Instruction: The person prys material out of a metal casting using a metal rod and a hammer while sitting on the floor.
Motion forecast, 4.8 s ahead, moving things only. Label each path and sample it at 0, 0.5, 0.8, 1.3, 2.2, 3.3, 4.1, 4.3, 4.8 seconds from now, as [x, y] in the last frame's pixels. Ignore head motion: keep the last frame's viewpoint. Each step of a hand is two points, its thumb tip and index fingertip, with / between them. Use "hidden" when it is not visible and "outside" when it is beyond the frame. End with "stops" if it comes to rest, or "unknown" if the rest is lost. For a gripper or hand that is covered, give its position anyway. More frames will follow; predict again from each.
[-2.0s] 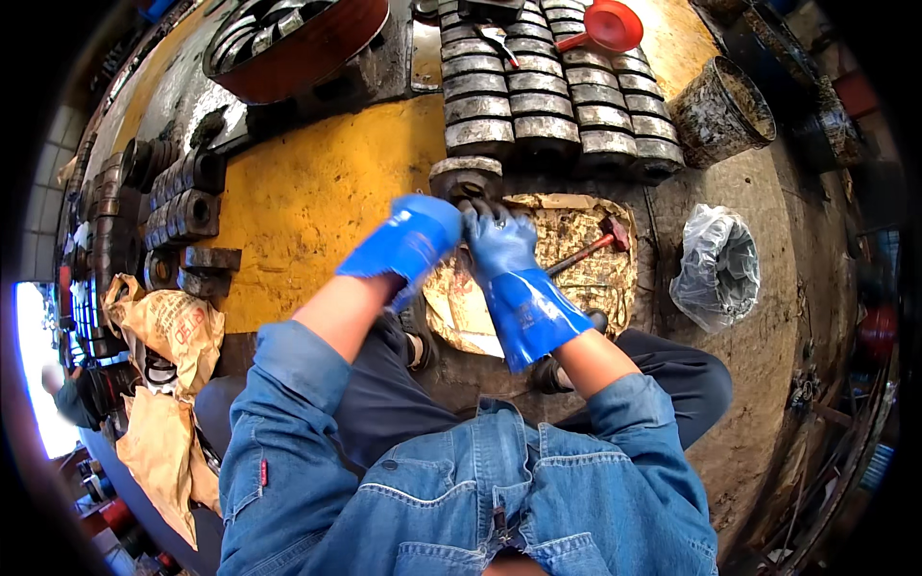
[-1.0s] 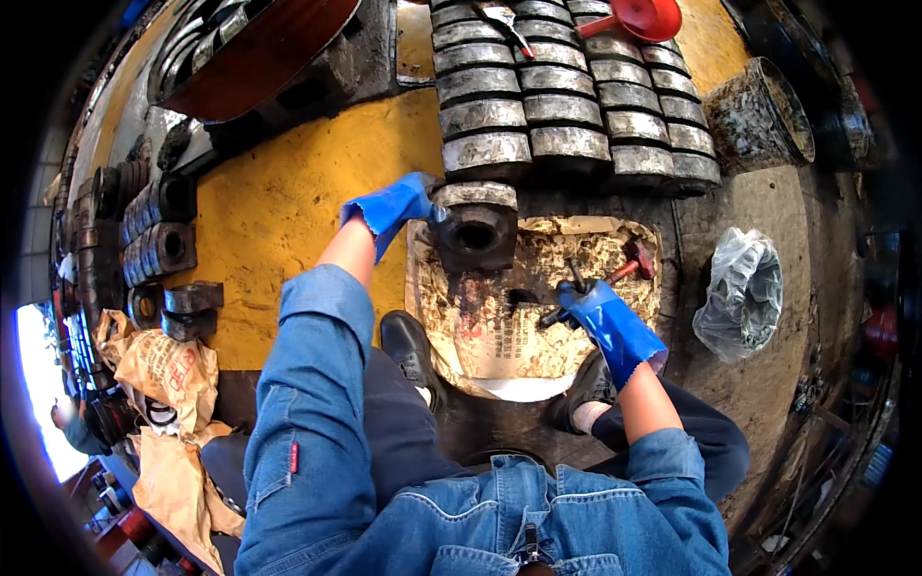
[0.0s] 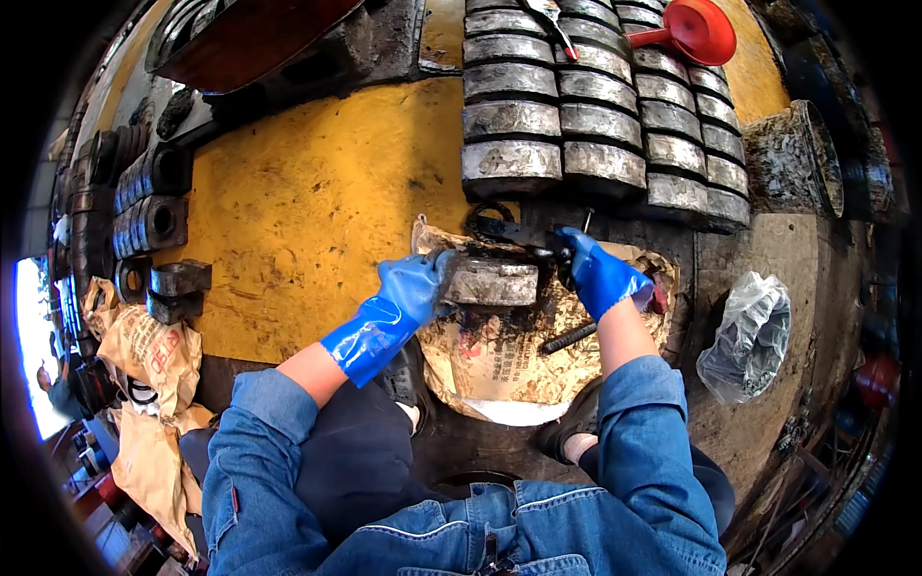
metal block casting with a round bore: [488, 284] [486, 287] [486, 305] stops
dark greasy ring: [490, 220] [470, 227] [499, 195] [535, 227] [453, 184] [432, 225] [434, 282] [447, 352] [419, 414]
long flat-bladed scraper knife: [530, 238] [513, 237] [558, 201] [655, 321] [569, 330] [541, 358] [553, 366] [557, 397] [534, 434]
bolt-like metal rod: [585, 226] [588, 230] [666, 220] [723, 378] [696, 343] [546, 427] [583, 460] [598, 486] [610, 508]
left hand: [438, 304]/[447, 253] [437, 305]/[439, 254] [442, 273]/[430, 245] [498, 262]/[502, 218] [421, 205]/[439, 194] [418, 221]/[433, 222] [404, 260]/[420, 265] [414, 312]/[430, 316] [399, 374]/[405, 377]
right hand: [559, 225]/[554, 227] [560, 231]/[550, 235] [630, 203]/[606, 210] [728, 334]/[697, 359] [642, 353]/[609, 326] [576, 421]/[571, 385] [629, 415]/[601, 409] [638, 432]/[608, 438] [630, 458]/[595, 468]

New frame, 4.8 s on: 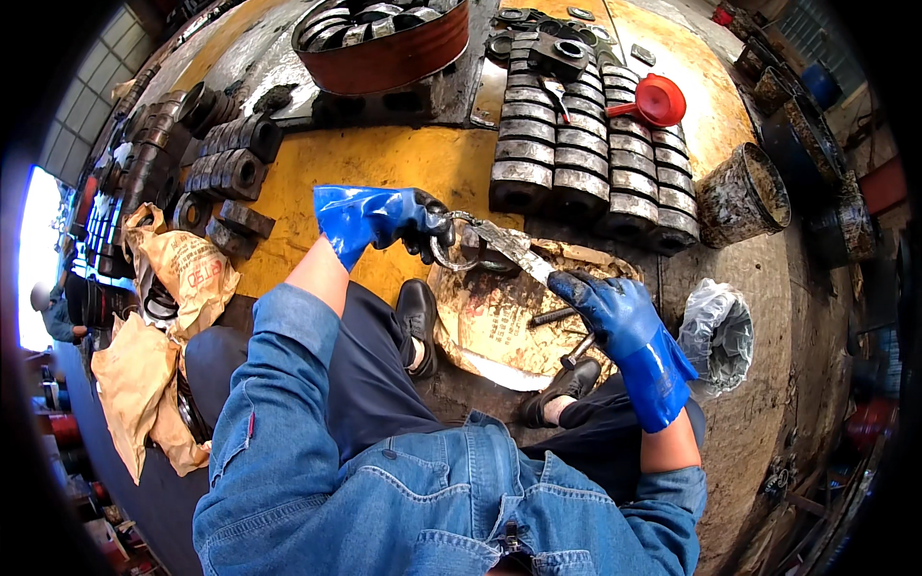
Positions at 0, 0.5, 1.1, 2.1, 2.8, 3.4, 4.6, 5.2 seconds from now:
dark greasy ring: [457, 240] [490, 224] [504, 176] [490, 170] [493, 147] [497, 125] [510, 146] [509, 165]
long flat-bladed scraper knife: [521, 256] [531, 222] [522, 208] [516, 193] [556, 259] hidden hidden hidden
bolt-like metal rod: [579, 350] [575, 326] [548, 301] [587, 247] hidden hidden hidden hidden
left hand: [450, 222]/[447, 239] [476, 211]/[478, 225] [498, 180]/[498, 190] [478, 179]/[480, 181] [483, 170]/[486, 159] [489, 140]/[479, 138] [490, 160]/[483, 160] [496, 172]/[486, 170]
right hand: [588, 308]/[559, 277] [583, 287]/[565, 252] [562, 286]/[552, 244] [545, 240]/[542, 218] [607, 218]/[600, 207] [557, 159]/[551, 146] [542, 175]/[535, 173] [570, 191]/[561, 193]

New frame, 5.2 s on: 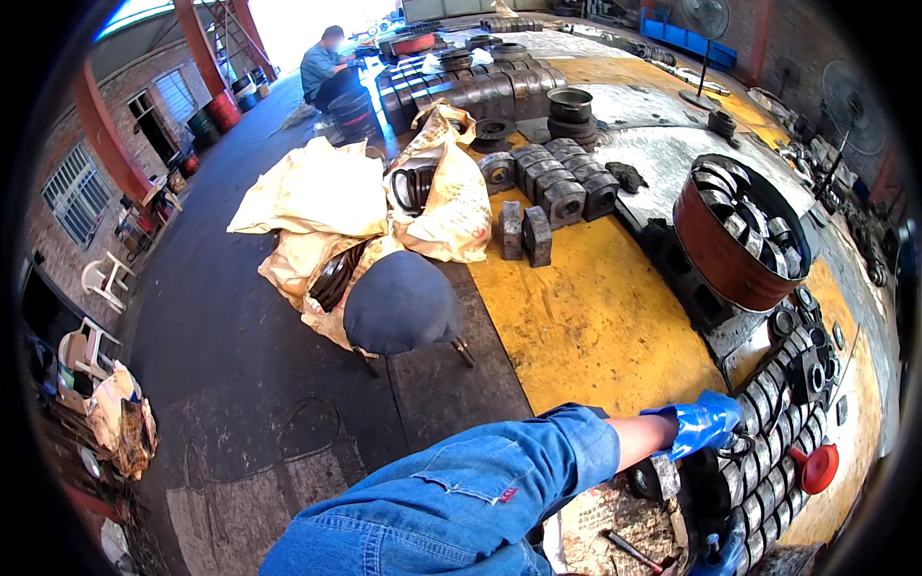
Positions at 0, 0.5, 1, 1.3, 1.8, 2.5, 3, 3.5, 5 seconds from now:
dark greasy ring: [736, 444] [716, 438] [705, 442] [702, 439] [703, 440] [699, 437] [702, 441] [701, 440] [736, 431]
long flat-bladed scraper knife: hidden [804, 540] outside outside outside outside outside outside outside
left hand: [726, 440]/[723, 430] [714, 449]/[716, 437] [699, 439]/[704, 430] [700, 435]/[699, 432] [700, 436]/[700, 432] [697, 432]/[697, 429] [701, 436]/[699, 433] [698, 436]/[699, 432] [722, 432]/[722, 429]

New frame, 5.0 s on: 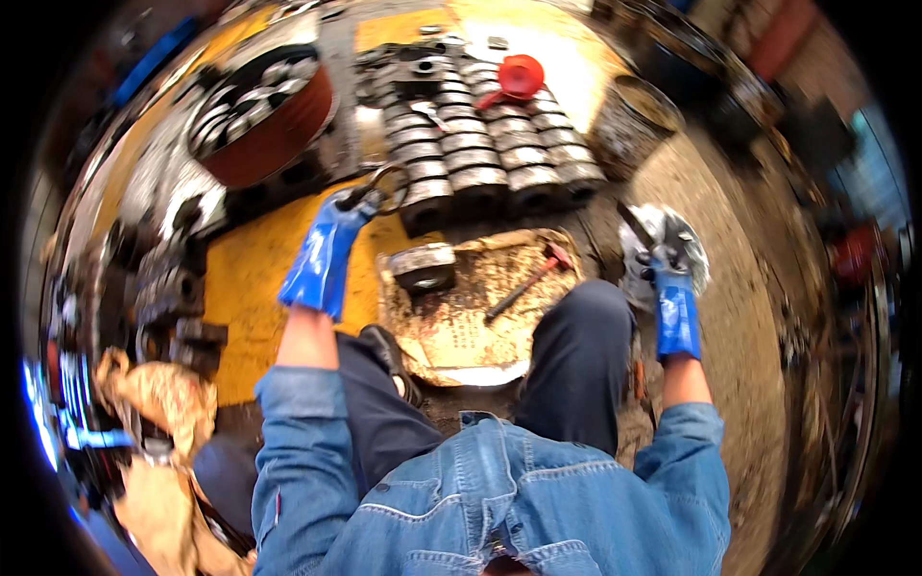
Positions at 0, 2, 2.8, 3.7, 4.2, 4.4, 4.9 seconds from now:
dark greasy ring: [386, 189] hidden [373, 165] [384, 250] [380, 262] [383, 257] [379, 230]
long flat-bladed scraper knife: [637, 228] [482, 156] [433, 182] [404, 243] [421, 238] [428, 230] [440, 212]
bolt-like metal rod: hidden hidden [513, 206] [480, 302] [489, 244] [498, 215] [520, 188]
left hand: [378, 207]/[380, 204] [371, 197]/[381, 191] [373, 185]/[370, 175] [370, 249]/[380, 237] [375, 251]/[376, 250] [378, 244]/[379, 244] [375, 217]/[376, 216]
right hand: [654, 248]/[652, 244] [532, 164]/[493, 186] [488, 179]/[467, 189] [464, 272]/[436, 247] [468, 245]/[455, 231] [476, 227]/[471, 234] [482, 203]/[481, 217]

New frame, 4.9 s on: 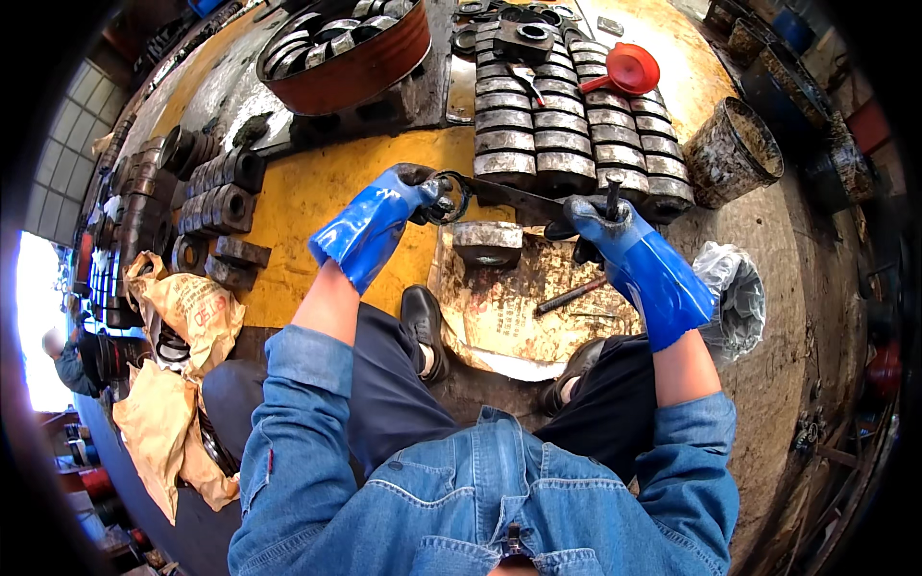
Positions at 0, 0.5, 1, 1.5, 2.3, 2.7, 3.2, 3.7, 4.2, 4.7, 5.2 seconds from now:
dark greasy ring: [445, 197] [444, 163] [450, 133] [464, 105] [452, 107] [447, 116] [459, 125] [452, 132] [465, 126] [476, 128] [469, 139]
long flat-bladed scraper knife: [519, 199] [528, 188] [527, 184] [523, 174] [730, 182] [728, 358] [719, 355] [720, 365] [759, 279] [547, 169] [541, 174]
bolt-like metal rod: [612, 199] [621, 187] [617, 202] [611, 214] [766, 260] [735, 318] [703, 365] [698, 373] [760, 353] [630, 208] [621, 208]
left hand: [444, 183]/[446, 181] [439, 149]/[443, 145] [447, 133]/[448, 119] [453, 118]/[452, 100] [430, 110]/[441, 102] [431, 119]/[434, 108] [437, 127]/[439, 115] [433, 132]/[435, 120] [445, 123]/[455, 110] [473, 135]/[479, 116] [460, 161]/[469, 143]
right hand: [568, 204]/[561, 216] [577, 193]/[564, 190] [575, 196]/[561, 186] [567, 192]/[544, 195] [756, 225]/[747, 225] [724, 353]/[723, 356] [710, 378]/[715, 367] [705, 372]/[713, 366] [765, 318]/[753, 313] [605, 185]/[584, 184] [591, 190]/[565, 183]

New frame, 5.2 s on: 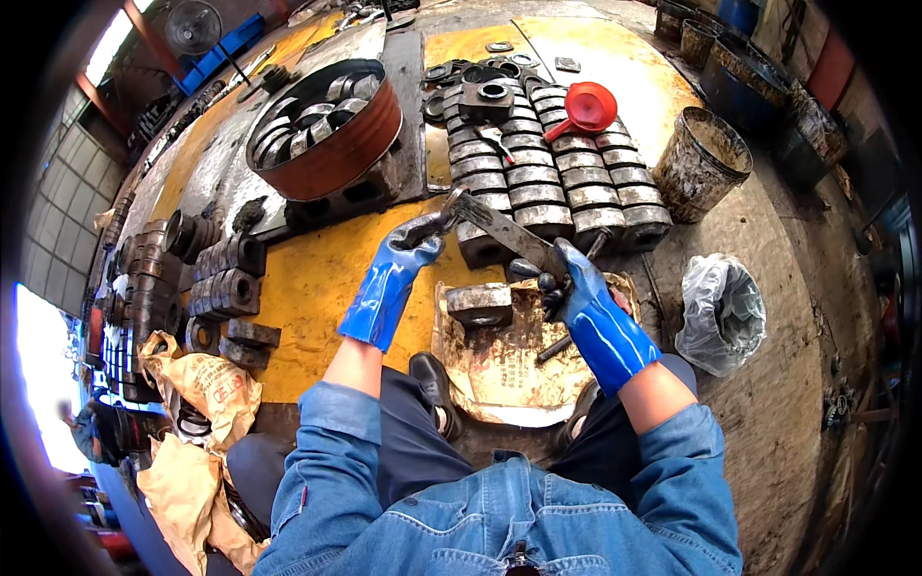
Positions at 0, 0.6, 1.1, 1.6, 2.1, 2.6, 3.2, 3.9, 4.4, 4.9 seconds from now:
dark greasy ring: [444, 213] [443, 286] [446, 287] [449, 288] [438, 273] [434, 258] [430, 231] [413, 197] [424, 190] [435, 196]
long flat-bladed scraper knife: [513, 235] [494, 293] [506, 281] [497, 277] [496, 266] [501, 257] [508, 255] [502, 245] [499, 240] [507, 229]
bolt-like metal rod: [592, 251] [570, 264] [571, 267] [546, 288] [568, 255] [585, 241] [588, 244] [594, 262] [588, 265] [598, 258]
left hand: [439, 235]/[445, 217] [442, 268]/[441, 275] [435, 275]/[439, 279] [436, 273]/[441, 275] [433, 257]/[434, 262] [426, 241]/[425, 243] [422, 221]/[421, 218] [424, 221]/[425, 212] [428, 217]/[432, 208] [426, 212]/[431, 204]
right hand: [560, 241]/[537, 239] [539, 273]/[525, 291] [546, 283]/[549, 288] [529, 291]/[525, 277] [537, 271]/[543, 278] [545, 255]/[547, 271] [550, 255]/[536, 247] [559, 251]/[533, 256] [553, 253]/[525, 259] [562, 245]/[533, 246]

